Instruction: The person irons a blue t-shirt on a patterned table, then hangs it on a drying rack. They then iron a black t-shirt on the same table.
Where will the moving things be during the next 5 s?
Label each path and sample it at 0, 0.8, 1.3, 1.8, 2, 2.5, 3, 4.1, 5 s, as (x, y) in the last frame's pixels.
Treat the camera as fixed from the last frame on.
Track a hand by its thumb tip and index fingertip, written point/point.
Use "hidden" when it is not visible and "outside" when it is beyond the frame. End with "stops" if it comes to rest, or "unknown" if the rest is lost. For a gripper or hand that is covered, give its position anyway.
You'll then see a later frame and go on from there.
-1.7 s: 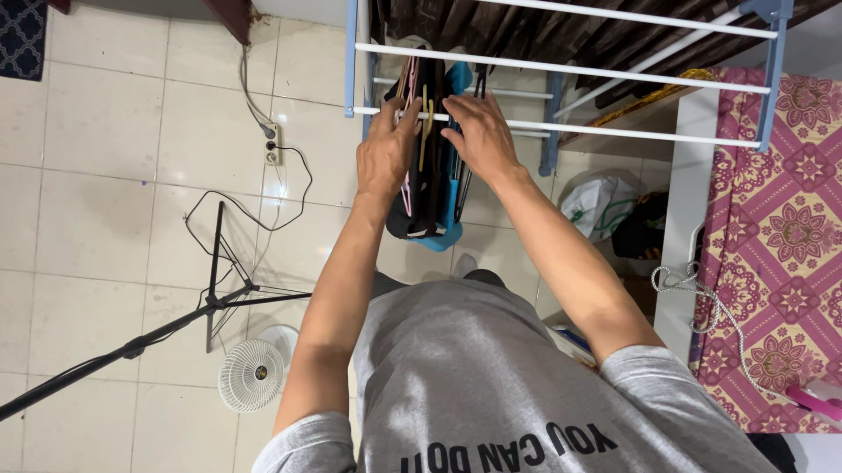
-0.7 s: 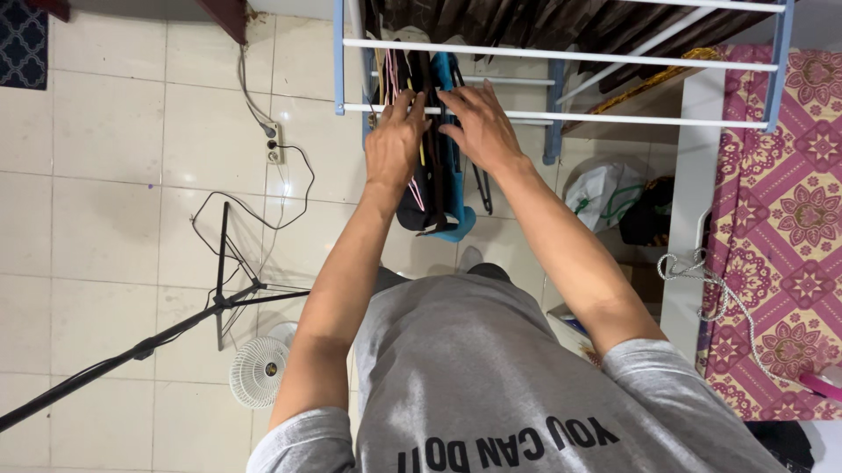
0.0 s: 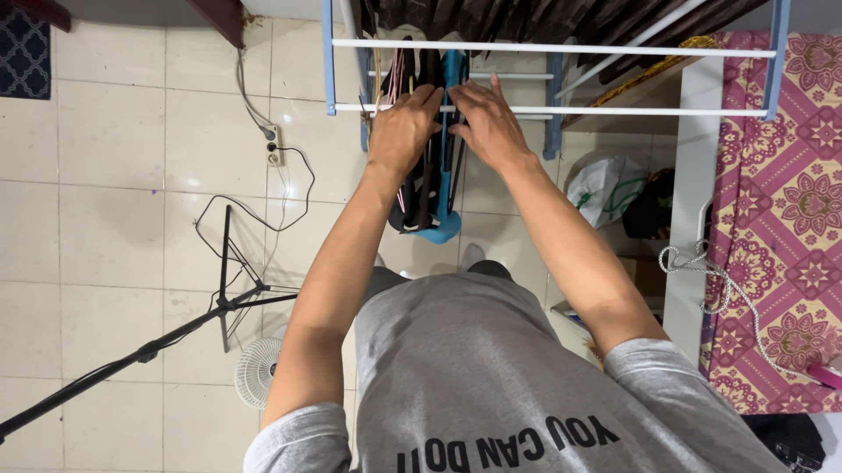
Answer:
black t-shirt with white print: (789, 440) (789, 440) (789, 440) (789, 440) (789, 440) (789, 440) outside outside outside
blue t-shirt on a hanger: (449, 155) (448, 144) (441, 143) (416, 147) stops
left hand: (437, 126)/(439, 90) (452, 188)/(451, 171) (457, 203)/(457, 200) (538, 269)/(533, 264) (546, 293)/(543, 287) (571, 380)/(569, 373) (668, 444)/(666, 436) outside outside
right hand: (455, 131)/(454, 88) (463, 150)/(479, 129) (471, 176)/(481, 159) (559, 287)/(562, 275) (583, 330)/(584, 319) (628, 404)/(630, 391) (763, 466)/(789, 461) outside outside

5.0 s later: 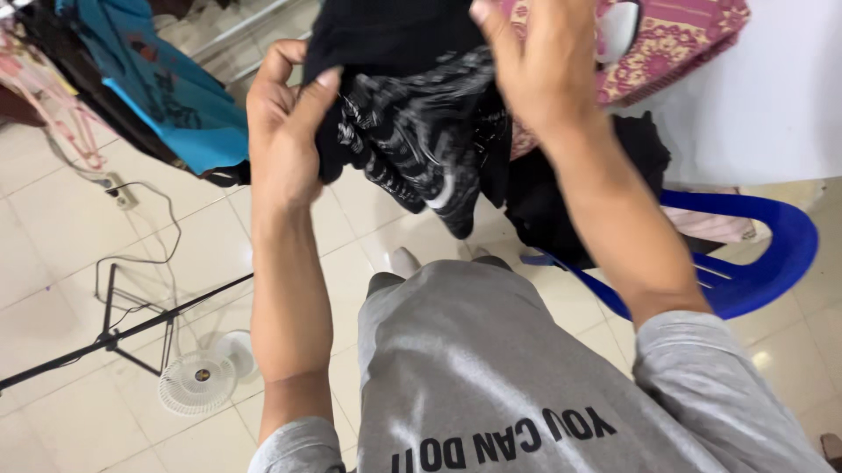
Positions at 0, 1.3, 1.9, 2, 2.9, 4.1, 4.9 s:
black t-shirt with white print: (414, 105) outside outside outside outside outside outside
left hand: (332, 75)/(318, 60) outside outside outside outside outside outside
right hand: (481, 12)/outside outside outside outside outside outside outside

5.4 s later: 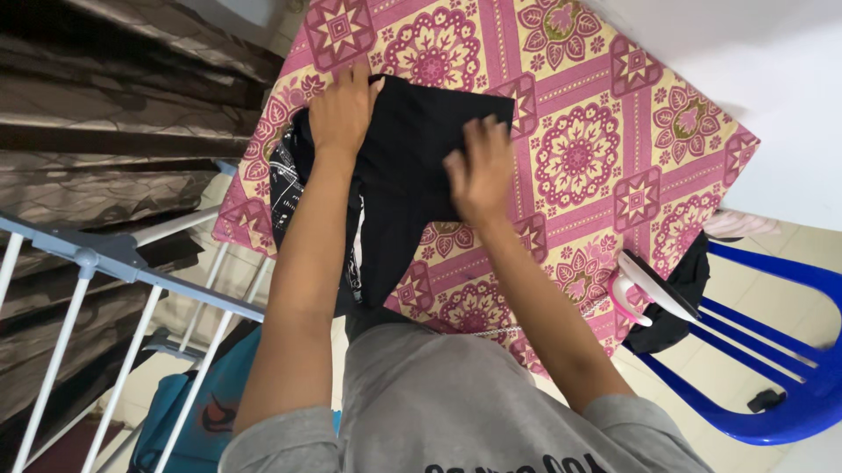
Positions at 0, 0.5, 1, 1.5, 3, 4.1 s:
black t-shirt with white print: (388, 171) (387, 172) (400, 179) (377, 169) (381, 219) (369, 179)
white and pink iron: (649, 289) (649, 289) (649, 289) (649, 289) (660, 277) (410, 148)
left hand: (380, 83)/(358, 75) (383, 83)/(361, 81) (403, 92)/(399, 62) (428, 143)/(409, 103) (439, 278)/(423, 256) (384, 153)/(365, 113)
right hand: (449, 151)/(473, 117) (489, 107)/(498, 80) (448, 128)/(480, 89) (449, 164)/(476, 125) (631, 282)/(641, 270) (403, 131)/(400, 109)

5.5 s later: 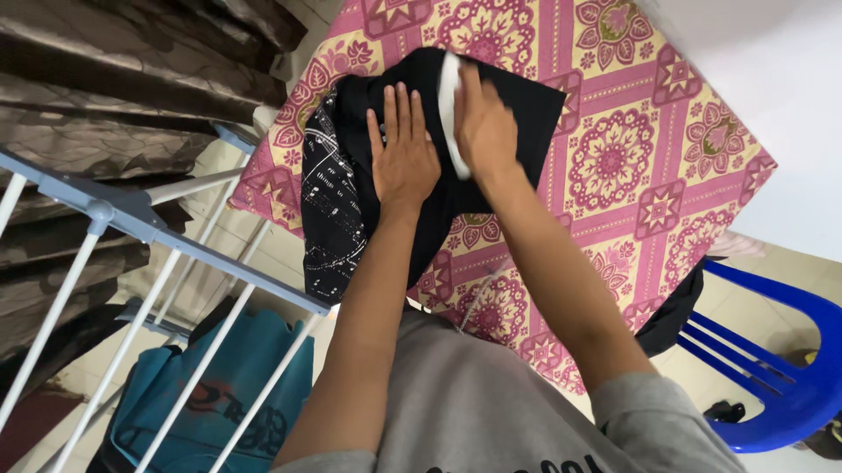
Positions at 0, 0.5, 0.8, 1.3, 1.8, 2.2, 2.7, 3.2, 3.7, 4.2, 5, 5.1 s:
white and pink iron: (460, 113) (491, 99) (504, 164) (526, 151) (553, 141) (572, 112) (470, 175) (459, 132) (449, 94) (461, 160) (463, 172) (458, 148)
right hand: (459, 91)/(463, 68) (487, 72)/(494, 54) (499, 145)/(505, 125) (519, 131)/(527, 110) (546, 116)/(560, 93) (577, 78)/(586, 65) (463, 164)/(465, 143) (455, 112)/(458, 89) (450, 60)/(455, 43) (460, 142)/(464, 127) (463, 146)/(468, 131) (457, 123)/(462, 109)

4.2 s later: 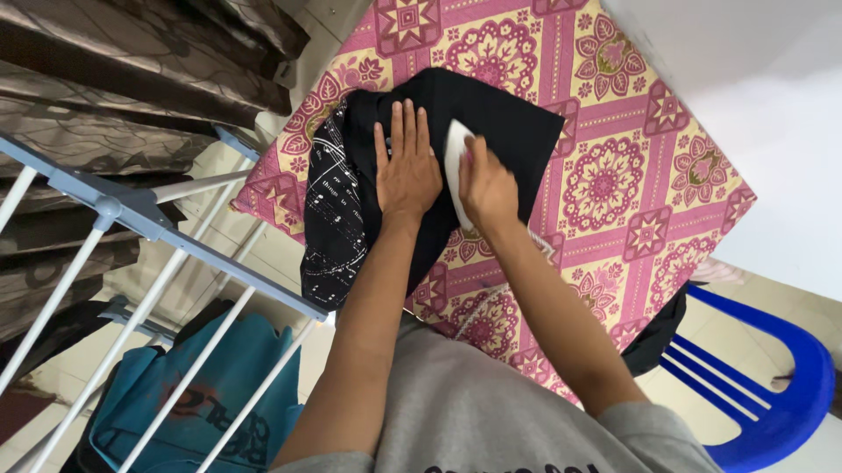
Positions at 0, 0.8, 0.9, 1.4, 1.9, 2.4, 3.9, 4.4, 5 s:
white and pink iron: (467, 173) (470, 183) (465, 159) (472, 192) (461, 123) (471, 183) (473, 193) (465, 135) (461, 124)
right hand: (464, 156)/(469, 143) (467, 160)/(473, 146) (463, 138)/(468, 125) (469, 174)/(474, 160) (460, 95)/(465, 78) (466, 165)/(472, 150) (468, 174)/(473, 161) (460, 111)/(466, 96) (458, 98)/(464, 79)

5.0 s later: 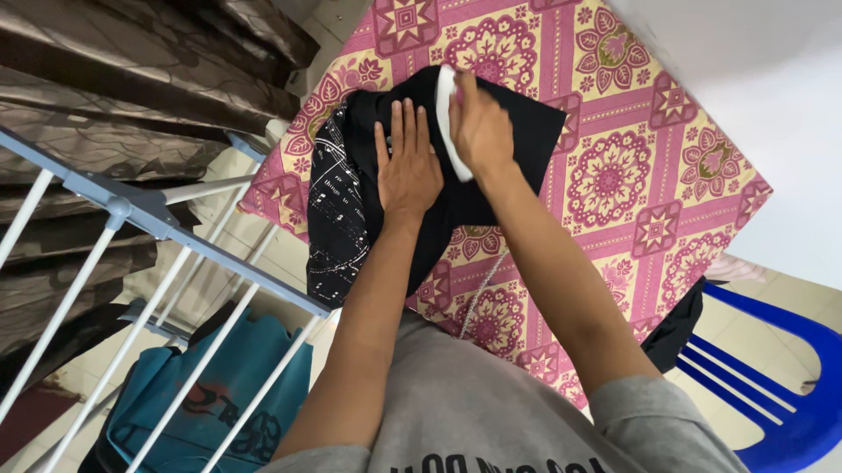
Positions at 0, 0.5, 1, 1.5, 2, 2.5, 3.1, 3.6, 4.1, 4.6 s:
white and pink iron: (458, 122) (477, 203) (456, 113) (470, 180) (468, 145) (483, 126) (505, 168) (525, 177) (560, 127) (463, 166)
right hand: (454, 97)/(459, 78) (469, 185)/(477, 171) (453, 82)/(458, 68) (466, 164)/(471, 150) (463, 119)/(472, 103) (483, 98)/(490, 90) (508, 145)/(513, 133) (529, 152)/(535, 140) (573, 96)/(579, 86) (458, 146)/(464, 129)

